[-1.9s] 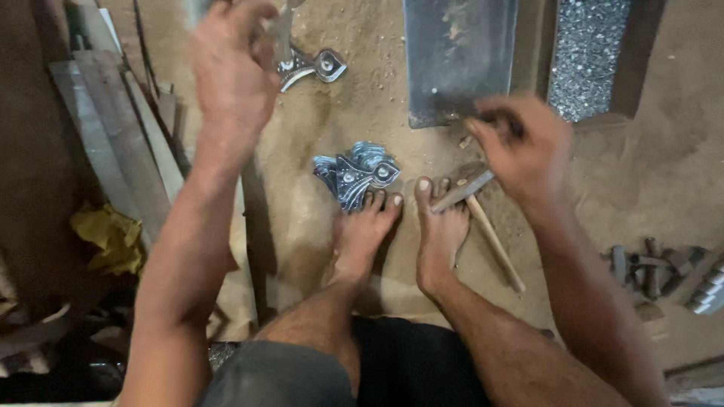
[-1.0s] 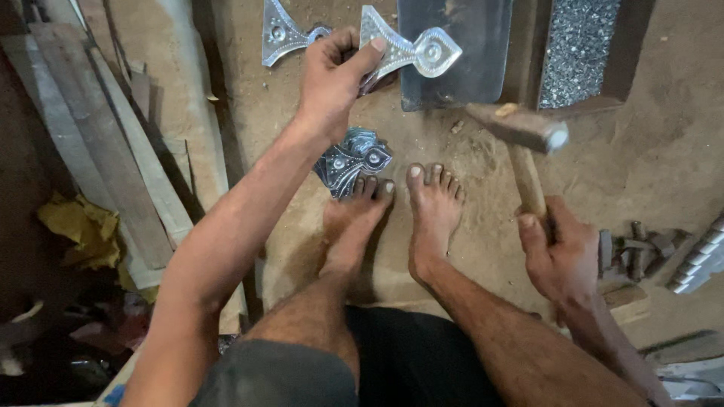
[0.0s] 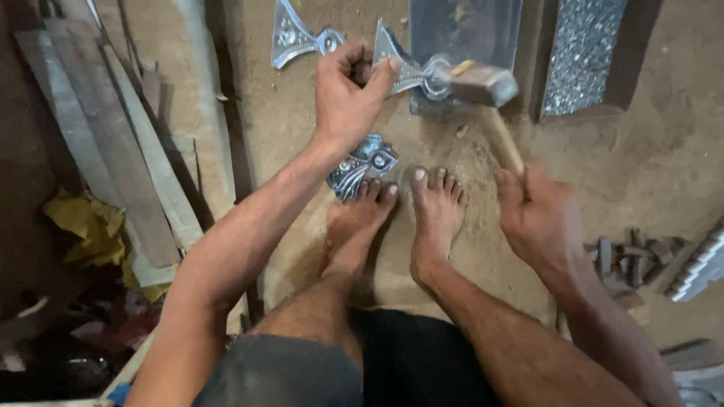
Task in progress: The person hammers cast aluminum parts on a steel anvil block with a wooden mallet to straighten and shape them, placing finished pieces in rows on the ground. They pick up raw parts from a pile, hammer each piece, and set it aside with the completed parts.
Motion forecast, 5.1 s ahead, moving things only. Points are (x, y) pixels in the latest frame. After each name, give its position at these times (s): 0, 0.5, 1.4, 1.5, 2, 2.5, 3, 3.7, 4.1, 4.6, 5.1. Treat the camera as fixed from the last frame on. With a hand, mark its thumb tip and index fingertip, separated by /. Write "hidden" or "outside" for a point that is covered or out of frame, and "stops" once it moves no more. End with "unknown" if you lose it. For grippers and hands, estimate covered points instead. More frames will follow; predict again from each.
wooden-handled hammer: (493, 122) (520, 157) (470, 206) (470, 206) (470, 206) (466, 191) (508, 171) (513, 133) (514, 151) (577, 188) (478, 208)
embossed silver metal plate: (412, 71) (414, 68) (431, 53) (431, 52) (411, 21) (419, 60) (422, 67) (417, 70) (416, 69) (417, 64) (389, 129)
left hand: (392, 61)/(363, 80) (392, 59)/(366, 80) (430, 48)/outside (437, 84)/(412, 62) (394, 19)/(378, 15) (396, 40)/(396, 43) (405, 46)/(398, 54) (407, 45)/(399, 55) (405, 43)/(398, 57) (402, 43)/(398, 55) (383, 140)/(396, 110)
right hand: (506, 185)/(520, 193) (524, 203)/(536, 193) (522, 203)/(522, 196) (519, 198)/(517, 195) (484, 138)/(482, 126) (475, 189)/(487, 176) (509, 232)/(522, 217) (515, 193)/(526, 197) (514, 205)/(530, 201) (504, 199)/(501, 191) (528, 201)/(531, 194)

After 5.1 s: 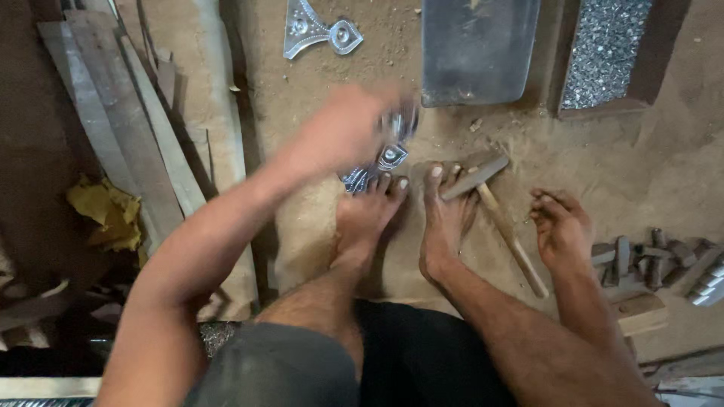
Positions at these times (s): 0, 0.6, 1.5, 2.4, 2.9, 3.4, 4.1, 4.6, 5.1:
wooden-handled hammer: (492, 206) (492, 206) (492, 206) (490, 200) (489, 197) (537, 146) (578, 163) (510, 150) (483, 192)
embossed silver metal plate: (398, 121) (379, 157) stops
embossed silver metal plate: (315, 31) (317, 28) (405, 87) (401, 89) (430, 51) (439, 55) (435, 51) (435, 48) (413, 35)
left hand: (393, 132)/(407, 102) (317, 42)/outside (396, 128)/(393, 77) (395, 99)/(393, 94) (418, 46)/(420, 52) (431, 45)/(415, 59) (426, 41)/(414, 47) (428, 40)/(410, 38) (414, 63)/(399, 69)
right hand: (543, 197)/(547, 190) (518, 195)/(519, 192) (413, 164)/(438, 73) (406, 173)/(448, 87) (492, 228)/(494, 233) (531, 182)/(542, 164) (549, 206)/(578, 185) (507, 188)/(521, 196) (531, 192)/(531, 190)

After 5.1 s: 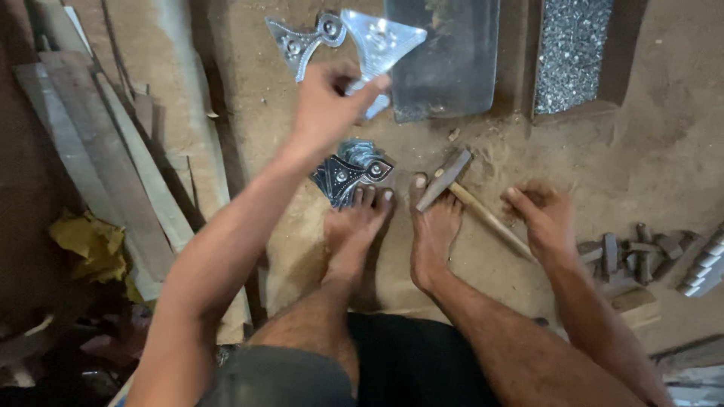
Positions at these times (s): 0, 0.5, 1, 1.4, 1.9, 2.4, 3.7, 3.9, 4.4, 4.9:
wooden-handled hammer: (467, 199) (467, 199) (463, 197) (504, 154) (516, 164) (520, 138) (514, 152) (474, 122) (627, 210) (480, 191)
embossed silver metal plate: (378, 57) (351, 9) (390, 64) (400, 76) (402, 80) (403, 75) (403, 76) (402, 76) (402, 77) (385, 73)
left hand: (386, 80)/(373, 85) (335, 9)/(332, 10) (372, 58)/(372, 62) (384, 67)/(382, 72) (390, 71)/(385, 81) (388, 65)/(387, 72) (391, 64)/(386, 75) (391, 65)/(388, 72) (390, 64)/(387, 69) (369, 67)/(375, 61)
right hand: (515, 195)/(515, 193) (419, 106)/(426, 78) (480, 233)/(493, 219) (517, 223)/(520, 219) (515, 211)/(527, 205) (519, 197)/(527, 198) (511, 197)/(526, 192) (499, 197)/(519, 200) (536, 225)/(558, 213) (498, 228)/(504, 234)

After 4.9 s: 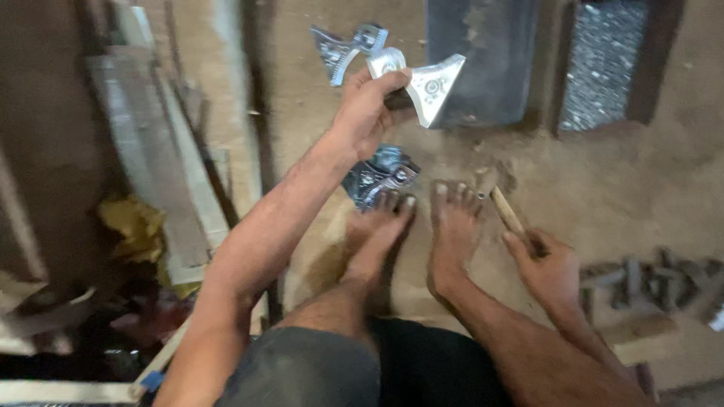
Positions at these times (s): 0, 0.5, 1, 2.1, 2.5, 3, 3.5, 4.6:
wooden-handled hammer: (501, 203) (491, 209) (491, 209) (491, 210) (536, 187) (537, 158) (569, 186) (478, 198)
embossed silver metal plate: (419, 83) (387, 168) (381, 175) stops
embossed silver metal plate: (345, 49) (345, 49) (345, 49) (431, 63) (429, 90) (435, 93) (436, 87) (416, 57)
left hand: (403, 76)/(408, 71) (374, 174)/(381, 163) (363, 93)/(352, 66) (417, 56)/(418, 65) (421, 77)/(420, 87) (428, 79)/(419, 92) (427, 75)/(417, 87) (412, 85)/(400, 89)
right hand: (518, 241)/(523, 247) (522, 222)/(523, 224) (511, 221)/(509, 214) (493, 241)/(510, 228) (536, 244)/(548, 245) (535, 211)/(547, 209) (523, 219)/(533, 230) (520, 190)/(522, 190)

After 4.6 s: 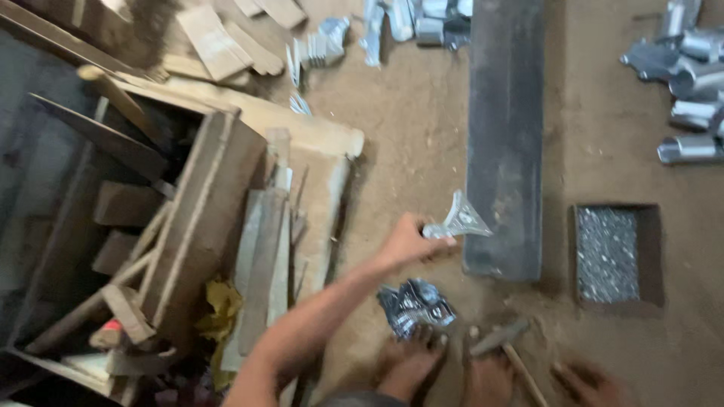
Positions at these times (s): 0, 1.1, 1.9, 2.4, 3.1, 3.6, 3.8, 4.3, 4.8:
wooden-handled hammer: (511, 356) (530, 364) (553, 317) (526, 287) (513, 300) (522, 359) stops
embossed silver metal plate: (457, 223) (472, 242) (471, 242) (469, 241) (468, 239) (434, 266) (440, 289) (434, 300) hidden
left hand: (453, 241)/(443, 242) (461, 227)/(462, 227) (460, 227)/(460, 225) (460, 225)/(459, 224) (458, 225)/(457, 227) (443, 265)/(436, 245) (437, 295)/(450, 274) (428, 305)/(434, 289) (425, 303)/(432, 277)
right hand: (554, 356)/(556, 357) outside/(561, 397) (544, 335)/(556, 327) (539, 346)/(553, 356) (520, 345)/(537, 346) (561, 309)/(570, 311) (558, 256)/(566, 265) (584, 306)/(600, 297) (511, 338)/(518, 324)

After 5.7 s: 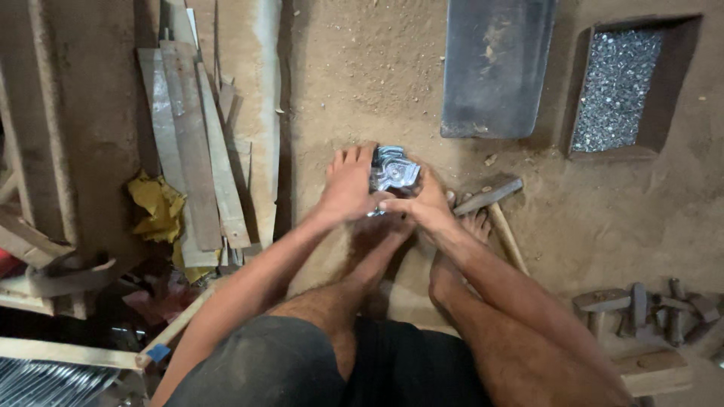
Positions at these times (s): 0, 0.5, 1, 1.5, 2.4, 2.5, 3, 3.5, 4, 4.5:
stack of embossed metal plates: (387, 174) (375, 174) (513, 73) (512, 84) (507, 68) (479, 64) (131, 347) outside outside outside
left hand: (385, 197)/(371, 144) (363, 185)/(360, 146) (497, 101)/(508, 9) (521, 168)/(504, 25) (520, 157)/(490, 16) (506, 160)/(464, 26) outside/(202, 343) outside outside outside
right hand: (385, 204)/(403, 159) (367, 194)/(387, 157) (505, 99)/(551, 44) (474, 110)/(519, 43) (461, 108)/(484, 48) (454, 112)/(470, 54) (272, 292)/(189, 275) outside outside outside

